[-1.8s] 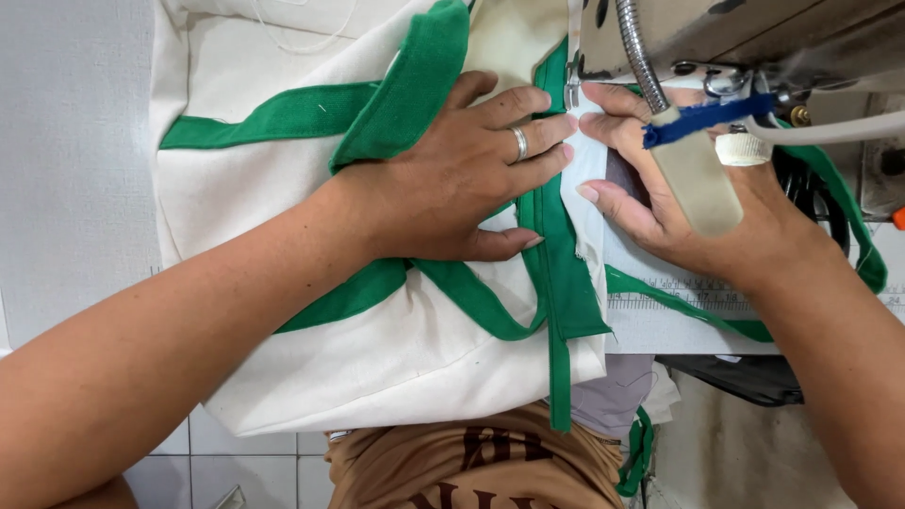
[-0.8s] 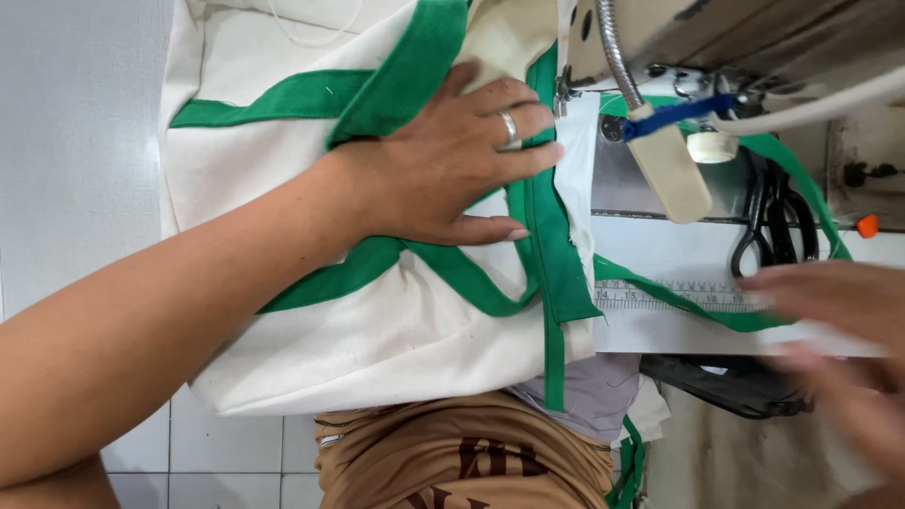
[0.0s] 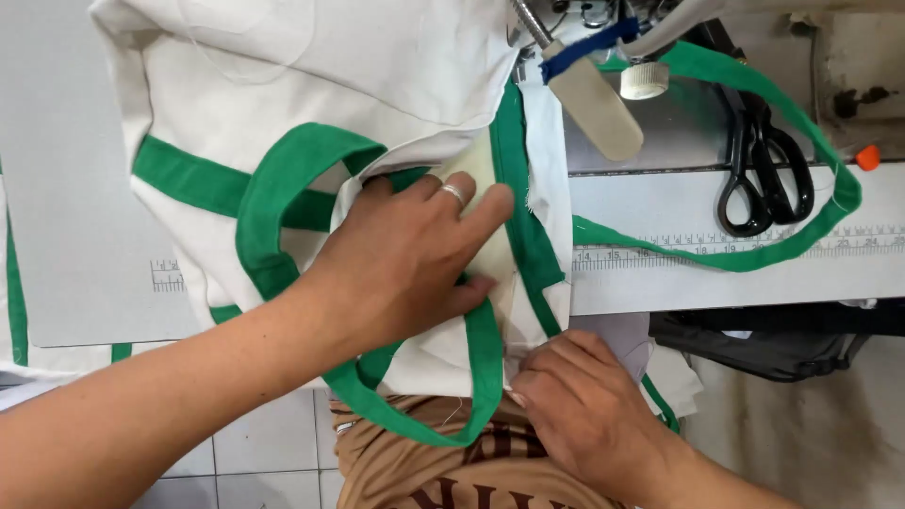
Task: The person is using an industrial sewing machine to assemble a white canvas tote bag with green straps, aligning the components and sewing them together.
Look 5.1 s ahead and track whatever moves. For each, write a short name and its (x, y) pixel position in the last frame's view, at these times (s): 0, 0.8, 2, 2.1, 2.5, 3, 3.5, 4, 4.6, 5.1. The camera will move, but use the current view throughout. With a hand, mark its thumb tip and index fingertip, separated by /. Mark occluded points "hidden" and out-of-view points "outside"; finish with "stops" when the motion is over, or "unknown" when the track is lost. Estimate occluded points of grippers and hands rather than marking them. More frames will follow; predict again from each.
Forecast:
white canvas tote bag with green straps: (361, 184) (359, 199) (354, 192) (352, 194) (353, 196) (359, 195) (361, 201) (358, 201) (362, 202) (364, 206)
left hand: (482, 276)/(500, 200) (507, 303)/(503, 275) (491, 254)/(498, 266) (495, 264)/(487, 265) (503, 269)/(497, 285) (522, 263)/(519, 285) (516, 279)/(517, 285) (517, 277)/(516, 289) (552, 202)/(523, 208) (530, 244)/(527, 188)
right hand: (521, 384)/(520, 390) (523, 337)/(551, 328) (563, 272)/(573, 289) (561, 278)/(571, 280) (562, 257)/(574, 275) (560, 287)/(556, 250) (554, 285)/(563, 245) (552, 290)/(537, 264) (549, 295)/(533, 267) (550, 299)/(528, 268)

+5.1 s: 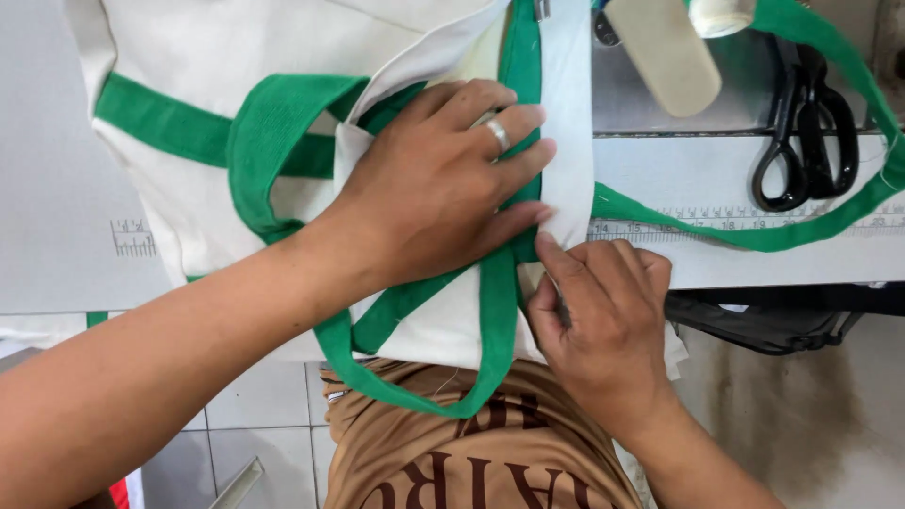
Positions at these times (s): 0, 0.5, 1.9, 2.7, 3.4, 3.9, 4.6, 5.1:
white canvas tote bag with green straps: (353, 163) (357, 165) (348, 155) (346, 155) (340, 149) (332, 150) (332, 153) (346, 150)
left hand: (543, 213)/(544, 148) (547, 222)/(543, 146) (538, 215)/(532, 139) (539, 196)/(542, 73) (538, 166)/(540, 41) (511, 128)/(526, 129) (553, 131)/(528, 153) (530, 193)/(507, 191)
right hand: (560, 275)/(539, 240) (608, 217)/(613, 199) (555, 150)/(557, 71) (559, 148)/(554, 51) (552, 150)/(564, 31) (544, 215)/(560, 216) (565, 216)/(573, 203) (568, 222)/(567, 202)

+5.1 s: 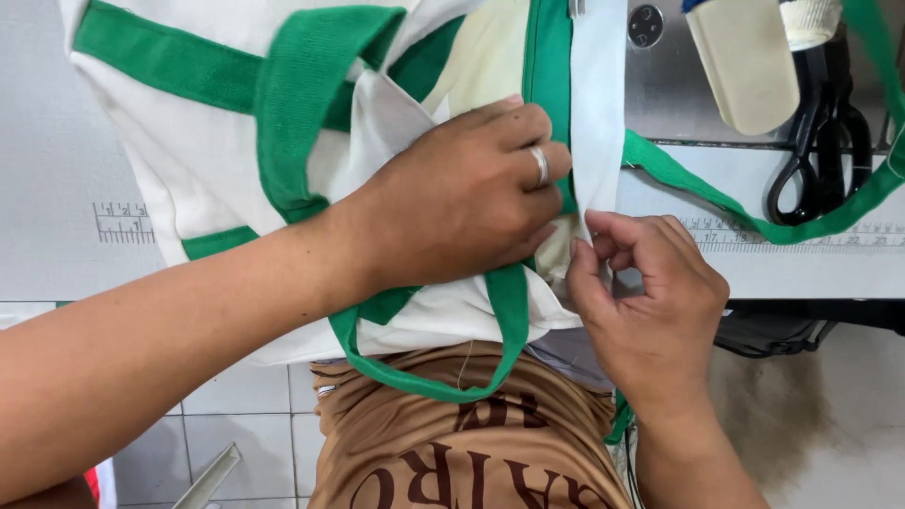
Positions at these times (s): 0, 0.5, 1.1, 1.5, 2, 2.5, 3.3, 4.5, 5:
white canvas tote bag with green straps: (361, 153) (366, 149) (372, 152) (367, 154) (354, 144) (346, 128) (357, 108) (360, 96) (361, 85)
left hand: (552, 209)/(527, 204) (581, 209)/(535, 234) (558, 223)/(535, 242) (561, 240)/(574, 203) (530, 243)/(559, 190) (522, 201)/(535, 161) (532, 166)/(562, 102) (540, 147)/(575, 89) (536, 142)/(572, 83)
right hand: (588, 238)/(589, 219) (589, 238)/(584, 221) (583, 242)/(577, 222) (574, 273)/(565, 246) (578, 181)/(583, 104) (570, 153)/(583, 75) (596, 117)/(601, 21) (604, 104)/(609, 16) (604, 105)/(605, 7)

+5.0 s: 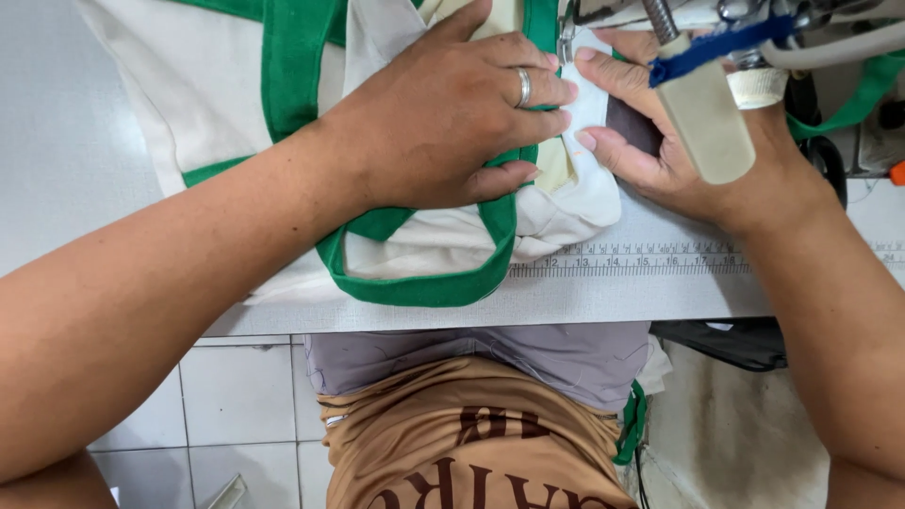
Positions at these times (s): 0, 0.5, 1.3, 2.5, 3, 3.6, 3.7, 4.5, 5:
white canvas tote bag with green straps: (368, 127) (364, 120) (365, 107) (360, 103) (367, 107) (365, 122) (365, 122) (385, 122) (344, 155)
left hand: (529, 174)/(559, 121) (524, 167)/(557, 115) (521, 152)/(556, 112) (349, 69)/(366, 45) (553, 218)/(564, 132) (539, 209)/(538, 148) (540, 209)/(553, 141) (535, 242)/(459, 233) (521, 347)/(515, 334)
right hand: (590, 139)/(586, 54) (586, 159)/(585, 48) (616, 166)/(606, 46) (592, 147)/(564, 129) (572, 251)/(559, 245) (588, 244)/(565, 240) (589, 243)/(564, 241) (549, 263)/(530, 261) (533, 322)/(513, 309)

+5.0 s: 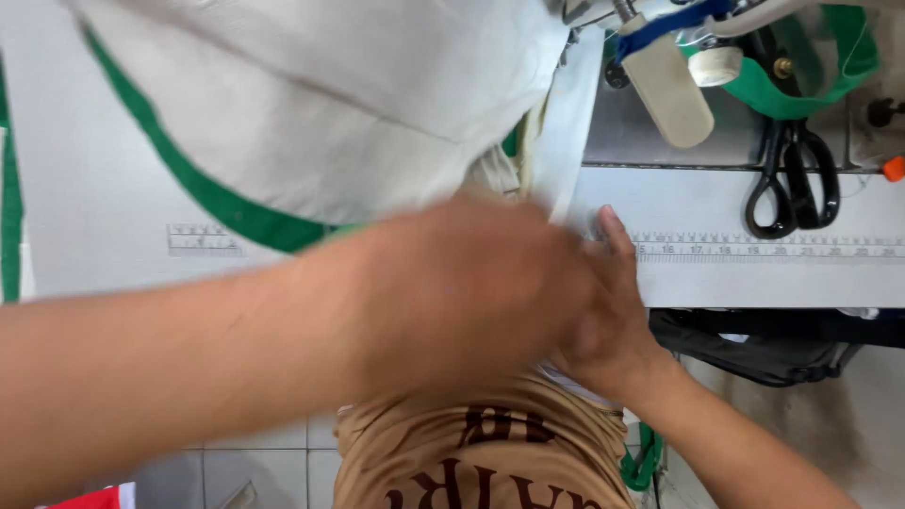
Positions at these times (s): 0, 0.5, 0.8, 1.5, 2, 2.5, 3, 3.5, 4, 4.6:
white canvas tote bag with green straps: (361, 141) (379, 157) (347, 137) (355, 161) (350, 176) (339, 178) (335, 169) (336, 158) (337, 161) (343, 149)
left hand: (514, 313)/(510, 304) (457, 221)/(408, 144) (442, 237)/(407, 185) (540, 128)/(513, 155) (555, 164)/(529, 170) (547, 272)/(563, 182) (517, 272)/(554, 174) (521, 240)/(554, 134) (531, 237)/(553, 138) (533, 213)/(559, 107)
right hand: (530, 302)/(511, 287) (512, 308)/(514, 303) (560, 316)/(544, 317) (557, 338)/(552, 313) (563, 349)/(556, 315) (566, 347)/(552, 316) (560, 225)/(574, 164) (568, 192)/(572, 135) (573, 183)/(575, 119) (584, 155)/(581, 87)

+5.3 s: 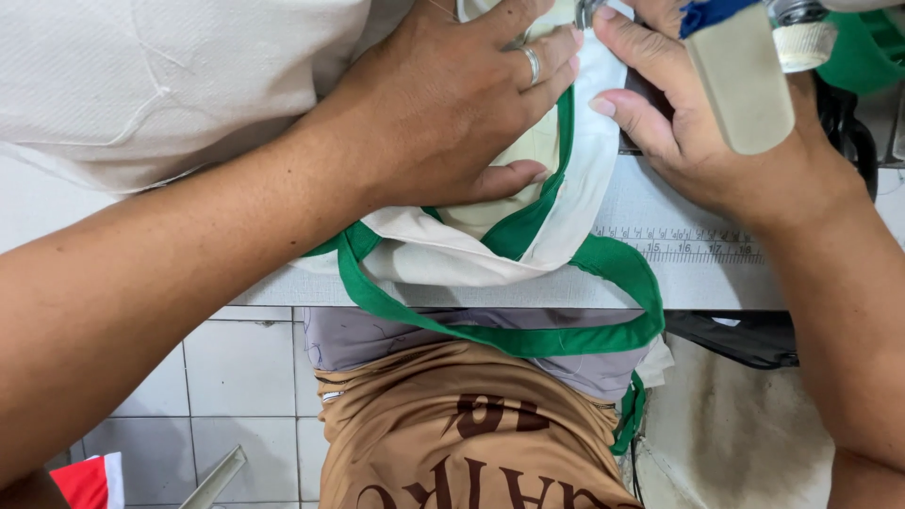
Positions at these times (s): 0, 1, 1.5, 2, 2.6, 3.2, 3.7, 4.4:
white canvas tote bag with green straps: (311, 99) (341, 72) (303, 154) (316, 155) (313, 169) (313, 184) (308, 190) (306, 176)
left hand: (540, 170)/(568, 47) (436, 232)/(281, 97) (563, 287)/(557, 295) (571, 87)/(552, 99) (541, 173)/(566, 122) (557, 216)/(556, 155) (556, 224)/(557, 165) (549, 221)/(567, 110)
right hand: (603, 99)/(607, 5) (601, 175)/(561, 129) (545, 301)/(528, 288) (573, 317)/(548, 298) (571, 324)/(548, 300) (595, 182)/(596, 145) (570, 188)/(585, 131) (577, 184)/(589, 125)

